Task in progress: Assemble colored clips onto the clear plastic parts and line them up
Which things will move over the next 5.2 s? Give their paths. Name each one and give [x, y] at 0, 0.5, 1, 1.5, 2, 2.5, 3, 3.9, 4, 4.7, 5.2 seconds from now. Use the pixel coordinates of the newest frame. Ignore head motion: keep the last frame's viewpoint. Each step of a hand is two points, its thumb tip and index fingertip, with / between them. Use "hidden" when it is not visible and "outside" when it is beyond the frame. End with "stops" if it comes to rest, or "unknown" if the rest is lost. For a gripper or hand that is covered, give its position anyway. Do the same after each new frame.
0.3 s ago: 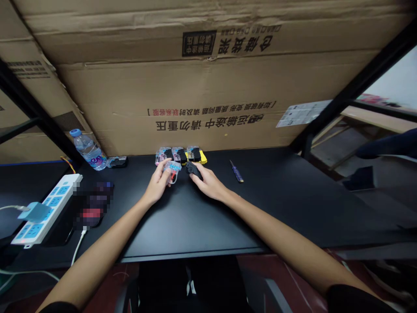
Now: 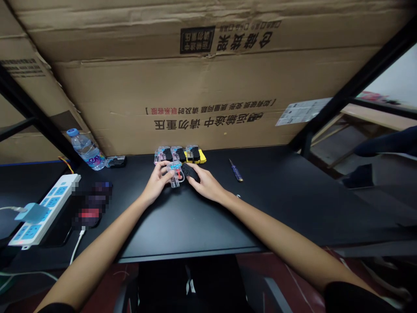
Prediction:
clear plastic part with blue and red pieces: [176, 172] [177, 175] [177, 176] [177, 173] [177, 160] [178, 159] [175, 165] [169, 158] [170, 157] [185, 156] [184, 152]
black plastic clip: [190, 171] [187, 174] [185, 176] [185, 173] [186, 163] [186, 164] [182, 169] [177, 162] [178, 161] [193, 155] [193, 153]
left hand: [176, 171]/[170, 165] [178, 173]/[175, 165] [179, 176]/[177, 168] [176, 172]/[175, 164] [175, 173]/[173, 168] [174, 169]/[173, 172] [179, 176]/[174, 182] [173, 168]/[173, 174] [175, 169]/[175, 176] [179, 175]/[181, 175] [177, 174]/[180, 165]
right hand: [188, 177]/[183, 164] [185, 180]/[180, 164] [184, 181]/[179, 167] [185, 177]/[180, 167] [188, 170]/[187, 167] [188, 170]/[187, 169] [186, 173]/[184, 172] [194, 164]/[193, 166] [185, 171]/[186, 177] [191, 156]/[192, 166] [189, 157]/[187, 164]

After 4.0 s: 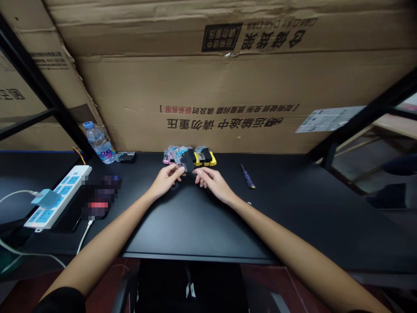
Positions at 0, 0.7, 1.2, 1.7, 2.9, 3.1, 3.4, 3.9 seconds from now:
clear plastic part with blue and red pieces: [180, 156] [196, 156] [194, 153] [193, 149] stops
black plastic clip: [188, 161] [204, 156] [203, 154] [201, 151] stops
left hand: [185, 169]/[184, 176] [189, 175]/[190, 176] [186, 174]/[189, 165] [184, 173]/[188, 173] [168, 170]/[164, 154] stops
right hand: [196, 171]/[195, 178] [202, 157]/[202, 167] [200, 158]/[197, 165] [204, 160]/[201, 163] [208, 170]/[211, 153] stops

